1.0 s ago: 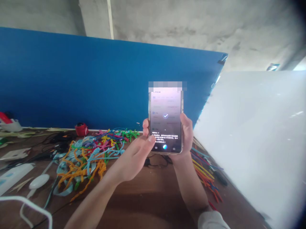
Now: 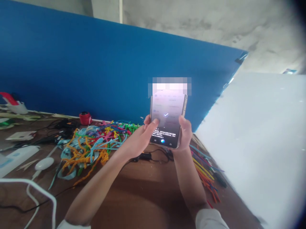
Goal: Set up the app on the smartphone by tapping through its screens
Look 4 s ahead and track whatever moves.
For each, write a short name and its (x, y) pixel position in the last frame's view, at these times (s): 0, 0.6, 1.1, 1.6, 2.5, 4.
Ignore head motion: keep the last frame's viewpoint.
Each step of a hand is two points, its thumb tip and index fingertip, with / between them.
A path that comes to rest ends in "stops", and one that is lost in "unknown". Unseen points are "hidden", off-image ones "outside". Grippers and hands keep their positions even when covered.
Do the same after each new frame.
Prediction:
left hand: (155, 121)/(156, 117) (155, 122)/(153, 121) (159, 126)/(161, 120) unknown
right hand: (181, 114)/(165, 107) (181, 111)/(163, 112) (183, 112)/(164, 109) (185, 111)/(162, 110) (183, 109)/(154, 113) (183, 114)/(171, 117)

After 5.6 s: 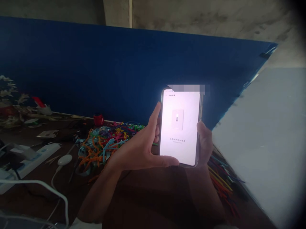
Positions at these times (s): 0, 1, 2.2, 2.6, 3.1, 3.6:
left hand: (181, 167)/(157, 102) (182, 177)/(158, 103) (173, 159)/(158, 104) (174, 163)/(157, 104) (177, 161)/(157, 104) (176, 158)/(157, 104)
right hand: (197, 119)/(179, 113) (204, 121)/(181, 115) (198, 120)/(176, 117) (199, 120)/(173, 116) (200, 120)/(173, 117) (199, 120)/(176, 118)

